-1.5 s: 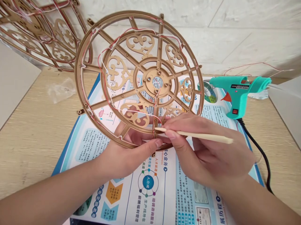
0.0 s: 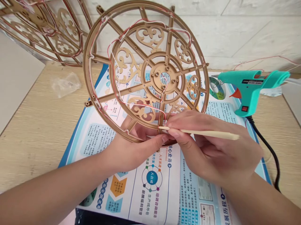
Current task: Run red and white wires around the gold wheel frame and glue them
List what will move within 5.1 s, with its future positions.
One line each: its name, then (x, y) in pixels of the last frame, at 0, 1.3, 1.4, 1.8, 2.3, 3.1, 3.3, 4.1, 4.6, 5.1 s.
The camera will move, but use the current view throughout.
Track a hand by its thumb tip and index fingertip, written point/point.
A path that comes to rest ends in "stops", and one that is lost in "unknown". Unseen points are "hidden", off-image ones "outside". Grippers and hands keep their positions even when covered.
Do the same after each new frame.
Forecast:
gold wheel frame: (150, 74) (168, 81) (166, 80) (148, 61) (99, 32) (108, 40) (116, 45) (147, 69) (145, 73) (143, 71)
short wooden stick: (198, 133) (276, 129) (286, 129) outside (208, 137) (200, 157) stops
teal hot glue gun: (248, 88) (248, 88) (248, 88) (248, 88) (248, 88) (258, 82) outside (255, 145) (238, 141) (238, 141)
red and white wires: (159, 111) (166, 119) (165, 119) (155, 116) (135, 110) (142, 109) (145, 104) (163, 112) (163, 109) (164, 110)

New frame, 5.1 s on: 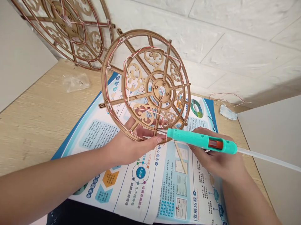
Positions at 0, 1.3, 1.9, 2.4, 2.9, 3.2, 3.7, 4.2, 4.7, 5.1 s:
teal hot glue gun: (201, 141) (203, 139) (201, 141) (201, 141) (202, 140) (203, 139) (203, 140) (203, 140) (204, 143) outside
red and white wires: (159, 115) (159, 115) (159, 114) (158, 113) (160, 115) (160, 117) (161, 120) (162, 121) (161, 119) (158, 124)
left hand: (164, 137)/(168, 127) (162, 134)/(164, 125) (164, 136)/(170, 134) (165, 134)/(172, 134) (166, 137)/(171, 136) (164, 137)/(166, 136) (163, 140)/(166, 137) (164, 140)/(164, 140) (165, 138)/(169, 137) (168, 136)/(164, 133)
right hand: (188, 140)/(189, 144) (190, 140)/(191, 143) (188, 141)/(190, 144) (189, 141)/(190, 143) (189, 141)/(190, 144) (189, 141)/(193, 146) (188, 142)/(196, 150) (189, 142)/(199, 150) (198, 142)/(199, 146) (266, 133)/(262, 140)

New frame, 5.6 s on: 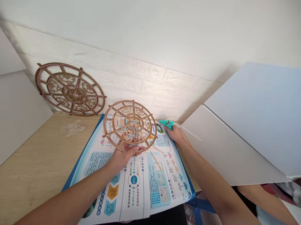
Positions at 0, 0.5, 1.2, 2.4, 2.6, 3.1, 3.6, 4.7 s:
gold wheel frame: (131, 126) (133, 125) (127, 121) (122, 112) (121, 114) (124, 126) (130, 137) (130, 137)
left hand: (142, 144)/(140, 141) (140, 145)/(139, 143) (139, 143)/(134, 135) (139, 145)/(139, 137) (139, 143)/(136, 136) (140, 145)/(141, 137) (151, 161)/(141, 184) (137, 145)/(130, 138)

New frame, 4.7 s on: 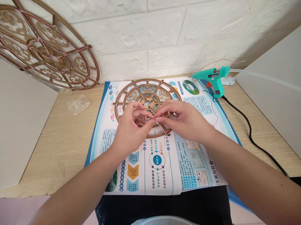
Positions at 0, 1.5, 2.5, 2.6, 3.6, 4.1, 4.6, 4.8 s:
left hand: (156, 119)/(143, 111) (152, 117)/(138, 111) (152, 120)/(146, 111) (152, 120)/(145, 111) (156, 118)/(144, 110) (151, 122)/(144, 111) (150, 122)/(146, 111) (152, 124)/(150, 112)
right hand: (157, 117)/(155, 119) (160, 113)/(161, 115) (157, 114)/(154, 119) (157, 114)/(154, 118) (157, 113)/(151, 117) (156, 118)/(152, 118) (156, 119)/(153, 120) (158, 120)/(156, 122)

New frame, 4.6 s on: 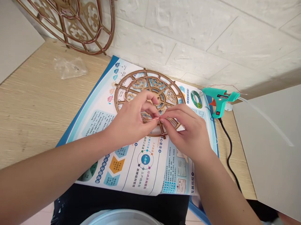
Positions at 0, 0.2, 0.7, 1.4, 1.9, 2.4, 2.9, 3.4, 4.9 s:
red and white wires: (159, 119) (159, 120) (160, 123) (159, 125) (161, 126) (164, 124) (175, 123) (174, 125) (161, 123)
left hand: (156, 120)/(157, 106) (157, 121)/(160, 108) (158, 131)/(158, 121) (156, 126)/(156, 128) (155, 124)/(157, 131) (155, 124)/(159, 130) (157, 124)/(161, 131) (156, 125)/(161, 129) (153, 121)/(158, 128)
right hand: (163, 118)/(160, 119) (165, 120)/(162, 121) (166, 123)/(163, 127) (164, 125)/(163, 130) (165, 126)/(162, 130) (172, 122)/(169, 127) (201, 112)/(200, 119) (197, 135)/(200, 137) (171, 118)/(173, 119)

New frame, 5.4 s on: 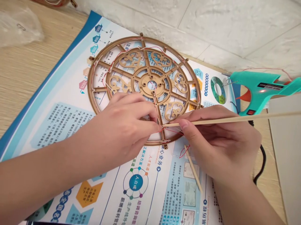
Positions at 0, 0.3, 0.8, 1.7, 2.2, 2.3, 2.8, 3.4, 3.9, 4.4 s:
long wooden stick: (232, 119) (230, 117) (234, 114) (241, 113) (244, 113) (242, 114) (238, 115) (234, 117) (232, 118) (234, 120)
left hand: (150, 124)/(156, 137) (151, 125)/(152, 139) (154, 124)/(152, 131) (146, 126)/(157, 131) (147, 125)/(158, 132) (146, 125)/(159, 132) (144, 125)/(159, 134) (147, 126)/(156, 137) stops
right hand: (179, 121)/(182, 125) (180, 118)/(183, 124) (182, 116)/(185, 122) (182, 117)/(186, 123) (186, 117)/(190, 120) (185, 117)/(188, 121) (183, 118)/(187, 123) stops

